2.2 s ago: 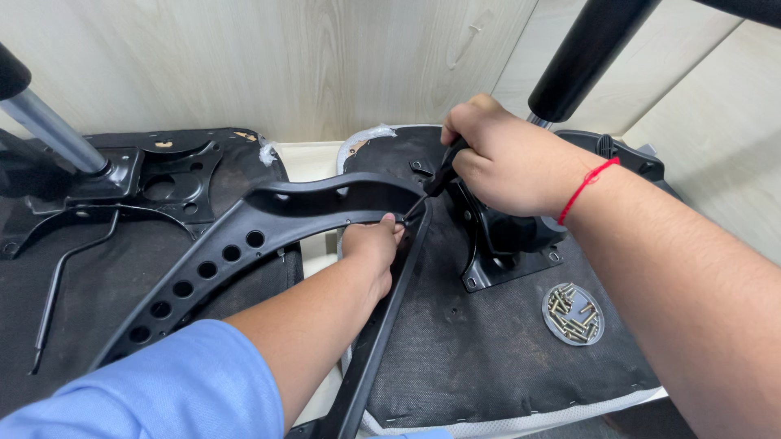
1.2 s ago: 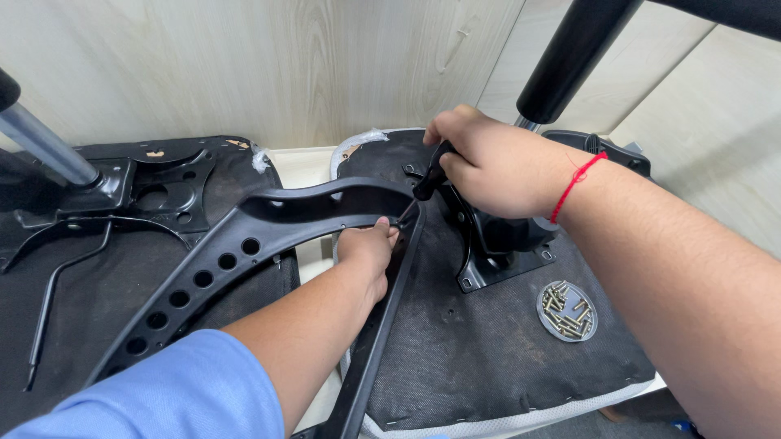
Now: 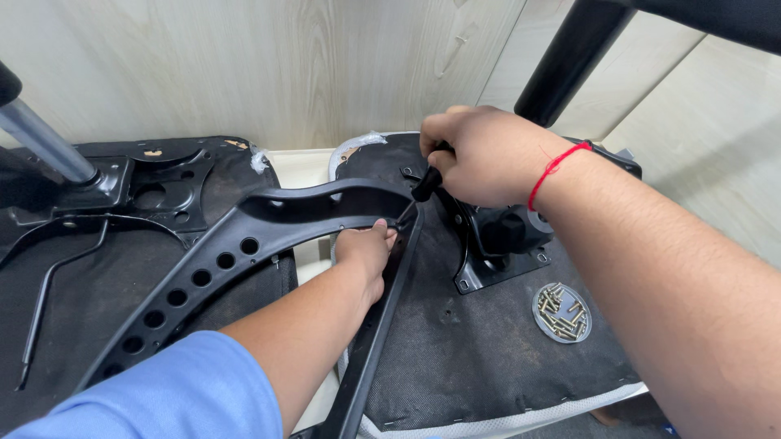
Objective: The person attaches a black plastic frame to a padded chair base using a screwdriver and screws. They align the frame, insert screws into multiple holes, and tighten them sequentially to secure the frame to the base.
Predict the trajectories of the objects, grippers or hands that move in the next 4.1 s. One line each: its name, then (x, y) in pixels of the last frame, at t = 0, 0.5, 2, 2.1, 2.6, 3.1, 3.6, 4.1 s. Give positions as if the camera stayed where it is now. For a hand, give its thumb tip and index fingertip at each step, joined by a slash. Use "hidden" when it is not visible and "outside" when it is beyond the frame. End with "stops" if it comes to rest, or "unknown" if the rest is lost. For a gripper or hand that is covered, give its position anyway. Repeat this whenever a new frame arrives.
black-handled screwdriver: (427, 185) (424, 187) (436, 184) (436, 181) (426, 186) (441, 195) (448, 200) (467, 199)
small metal screw: (395, 223) (398, 224) (401, 222) (400, 222) (402, 221) (406, 225) (415, 229) (417, 233)
left hand: (384, 221)/(392, 229) (381, 220)/(391, 229) (380, 219)/(392, 228) (379, 218)/(393, 230) (383, 220)/(392, 228) (368, 217)/(398, 232) (369, 222)/(398, 234) (370, 224)/(402, 233)
right hand: (436, 161)/(437, 160) (431, 168)/(430, 155) (453, 158)/(449, 153) (447, 147)/(456, 148) (444, 172)/(429, 138) (444, 166)/(466, 162) (455, 179)/(455, 166) (491, 155)/(499, 167)

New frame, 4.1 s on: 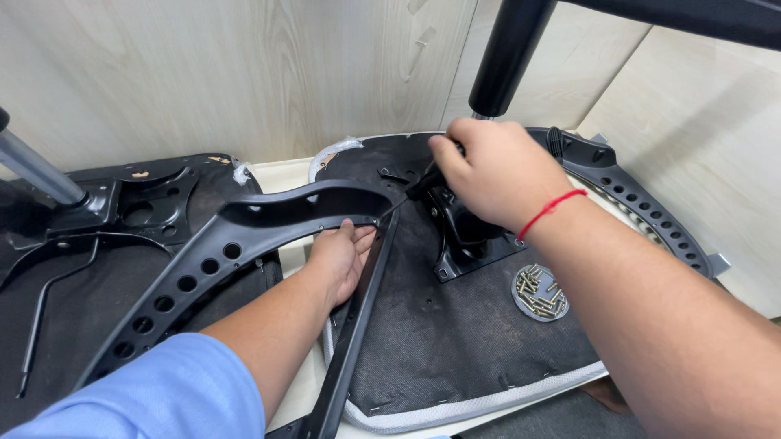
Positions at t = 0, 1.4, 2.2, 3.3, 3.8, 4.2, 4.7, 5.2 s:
black plastic armrest frame with holes: (253, 238) (234, 237) (221, 234) (258, 206) (266, 207) stops
black-handled screwdriver: (422, 184) (413, 233) (376, 242) (429, 238) (427, 248) (432, 264) stops
small metal screw: (379, 219) (358, 219) hidden hidden hidden hidden hidden hidden
left hand: (345, 220)/(377, 227) (259, 182)/(241, 186) (180, 269)/(198, 269) (231, 235)/(244, 239) (240, 236)/(254, 236) (243, 239)/(260, 246) stops
right hand: (437, 140)/(450, 153) (394, 264)/(402, 255) (340, 291)/(353, 274) (425, 254)/(440, 251) (426, 263)/(448, 258) (556, 295)/(555, 293) (563, 292)/(561, 292) (537, 294)/(555, 295)

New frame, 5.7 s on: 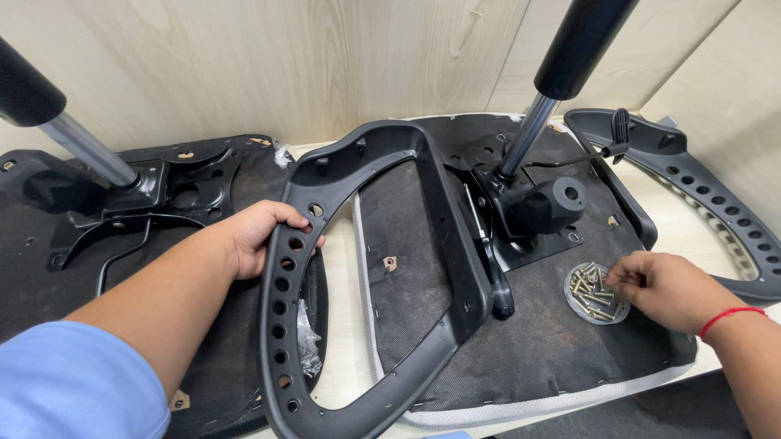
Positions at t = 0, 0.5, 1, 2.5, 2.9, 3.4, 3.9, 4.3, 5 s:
small metal screw: hidden hidden (604, 291) (333, 216) (322, 214) stops
right hand: (613, 293)/(612, 292) (608, 300)/(611, 302) (610, 302)/(614, 298) (333, 218)/(335, 225) (328, 215)/(326, 221) (322, 213)/(328, 221) (324, 212)/(323, 220) stops

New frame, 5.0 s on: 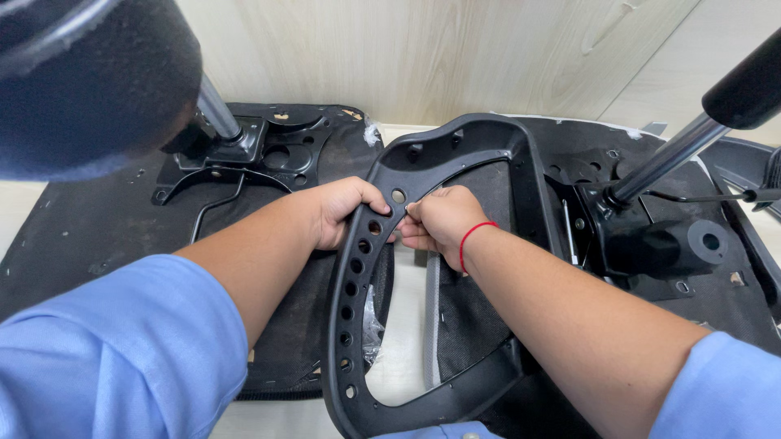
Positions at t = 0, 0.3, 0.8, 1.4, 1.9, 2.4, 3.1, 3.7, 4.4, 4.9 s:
black plastic armrest frame with holes: (410, 182) (407, 183) (412, 185) (413, 186) (408, 183) (409, 183) (409, 184) (409, 194) stops
black-handled screwdriver: (575, 257) (575, 257) (575, 257) (622, 239) (492, 178) (474, 181) (529, 184) (567, 205) (599, 202) (604, 191)
small metal screw: (406, 209) (404, 209) (404, 208) (404, 208) (404, 208) (405, 206) (437, 205) (450, 207) (463, 182) (465, 166)
left hand: (385, 207)/(397, 217) (382, 206)/(396, 214) (383, 206)/(397, 213) (384, 204)/(398, 212) (384, 204)/(398, 210) (384, 204)/(397, 210) (384, 206)/(392, 214) (390, 216)/(360, 177) (467, 184)/(471, 183) (463, 165)/(471, 166)
right hand: (411, 206)/(404, 216) (412, 208)/(404, 217) (579, 255)/(588, 244) (621, 256)/(653, 226) (509, 178)/(550, 133) (485, 191)/(520, 153) (546, 190)/(587, 150) (605, 202)/(640, 181) (652, 197)/(657, 186) (667, 195)/(708, 168)

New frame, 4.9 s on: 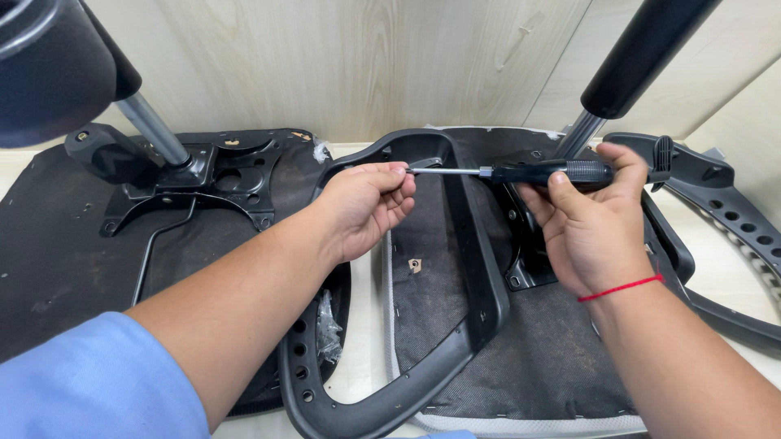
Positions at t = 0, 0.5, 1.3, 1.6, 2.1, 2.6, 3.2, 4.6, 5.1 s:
black-handled screwdriver: (510, 174) (495, 179) (489, 178) (482, 193) (476, 189) (416, 165) (399, 164) (382, 162) (383, 168)
small metal screw: (406, 171) (394, 169) (387, 162) (386, 180) (382, 188) (351, 214) stops
left hand: (398, 167)/(406, 168) (388, 165)/(395, 168) (368, 169)/(372, 168) (325, 221)/(306, 223) (326, 217)/(338, 219) (324, 224)/(341, 226) stops
right hand: (559, 173)/(586, 148) (561, 168)/(553, 152) (554, 179)/(551, 158) (542, 189)/(539, 169) (537, 181)/(542, 160) (440, 149)/(461, 100) (419, 150)/(435, 101) (406, 144)/(391, 90) (396, 149)/(388, 113)

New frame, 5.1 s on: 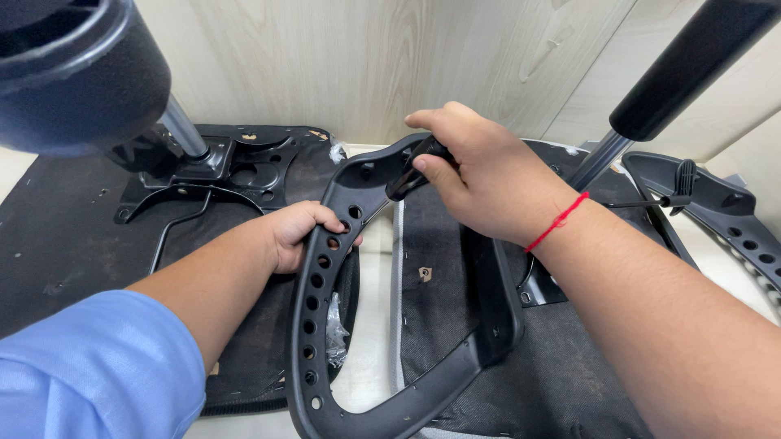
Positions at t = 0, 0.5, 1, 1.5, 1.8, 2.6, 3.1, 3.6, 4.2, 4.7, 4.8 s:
black-handled screwdriver: (406, 182) (400, 177) (400, 173) (404, 173) (404, 179) (396, 175) (399, 181) (404, 179) (402, 176) (388, 179) (385, 178)
right hand: (422, 164)/(415, 127) (412, 154)/(436, 124) (427, 134)/(435, 121) (439, 133)/(433, 128) (432, 138)/(441, 139) (404, 134)/(421, 132) (411, 154)/(414, 145) (415, 139)/(419, 145) (426, 151)/(412, 138) (393, 150)/(381, 143) (383, 149)/(375, 136)

